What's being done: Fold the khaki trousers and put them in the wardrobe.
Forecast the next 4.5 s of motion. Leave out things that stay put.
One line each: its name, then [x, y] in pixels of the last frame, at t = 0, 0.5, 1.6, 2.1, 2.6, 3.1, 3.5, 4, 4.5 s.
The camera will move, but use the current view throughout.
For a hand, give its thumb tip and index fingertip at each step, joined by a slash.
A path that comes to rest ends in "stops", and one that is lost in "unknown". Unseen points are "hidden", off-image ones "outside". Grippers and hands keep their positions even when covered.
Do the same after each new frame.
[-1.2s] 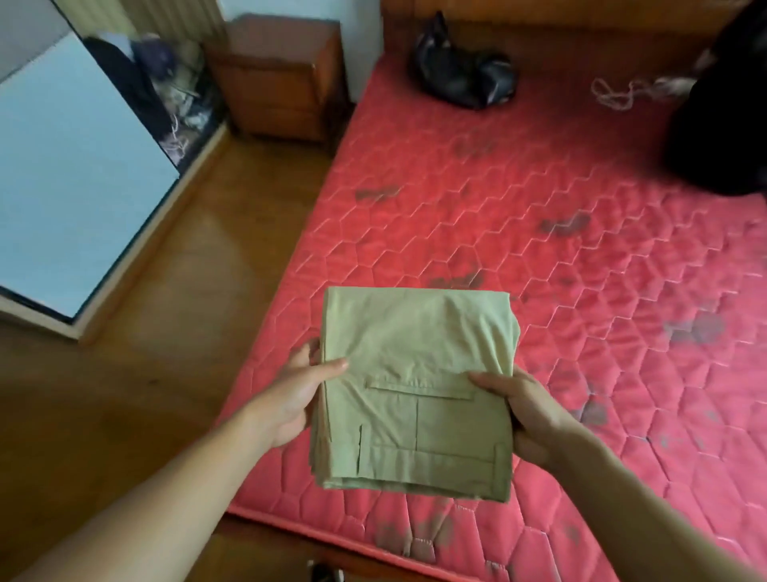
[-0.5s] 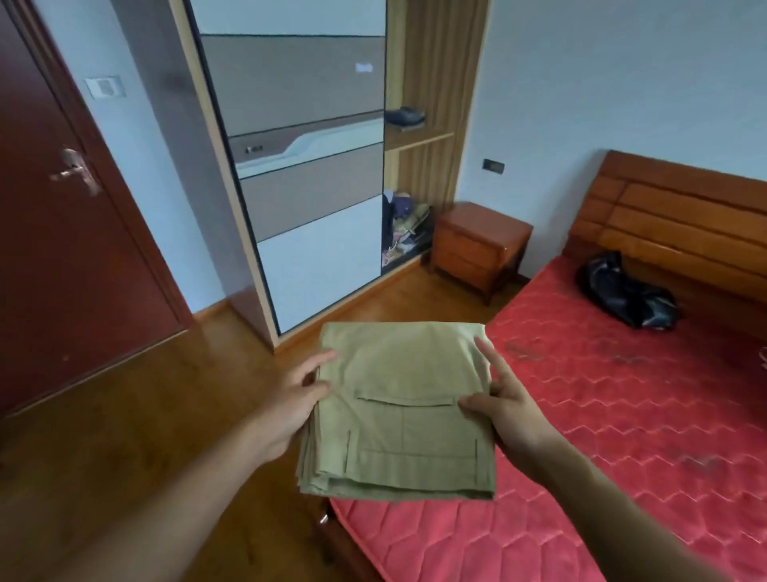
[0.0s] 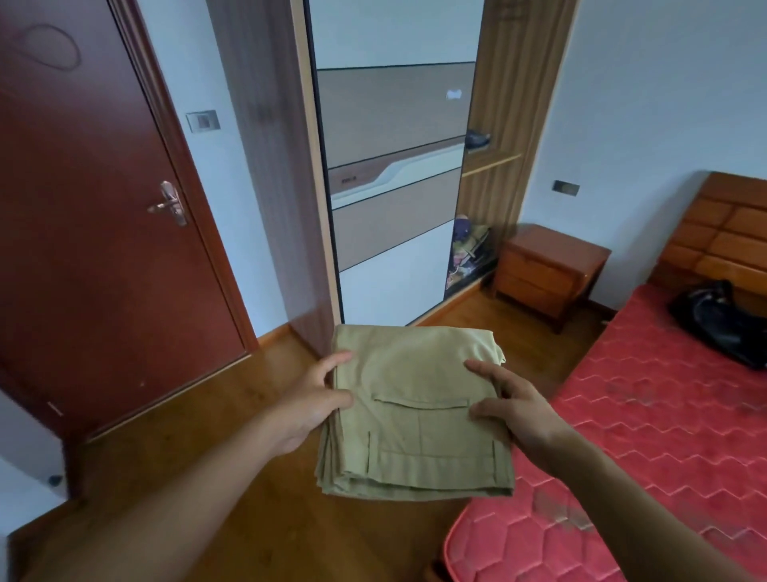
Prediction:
folded khaki trousers: [416, 409] [421, 283] [535, 168] [555, 155] [529, 142] [505, 133] [489, 122] [469, 127] [465, 135]
left hand: [353, 402]/[359, 352] [377, 276]/[386, 245] [509, 168]/[518, 152] [530, 155]/[530, 145] [510, 143]/[506, 135] [490, 133]/[484, 127] [478, 121]/[471, 116] [465, 124]/[455, 124] [467, 136]/[455, 133]
right hand: [471, 411]/[463, 364] [460, 288]/[458, 261] [557, 178]/[561, 165] [572, 155]/[571, 147] [542, 142]/[537, 133] [516, 132]/[510, 125] [497, 116]/[492, 112] [477, 121]/[472, 120] [468, 133]/[465, 133]

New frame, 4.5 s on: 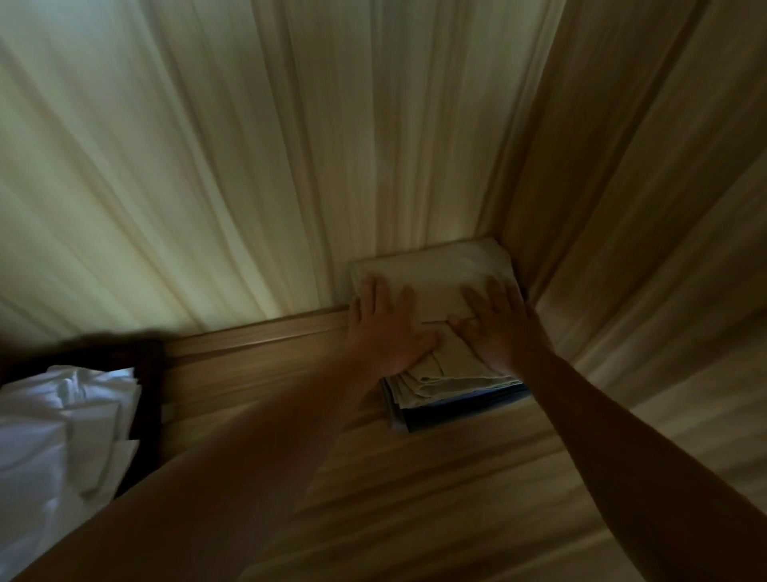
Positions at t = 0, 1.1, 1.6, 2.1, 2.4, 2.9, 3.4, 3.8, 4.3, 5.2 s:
folded khaki trousers: [439, 312] [445, 355] [445, 355] [445, 355] [445, 355] [445, 355] [445, 355] hidden hidden hidden
white and taupe sliding wardrobe door: outside outside outside outside outside hidden outside outside outside [341, 324]
left hand: [440, 328]/[409, 281] outside/[282, 519] unknown
right hand: [451, 317]/[466, 283] [441, 567]/[457, 508] unknown

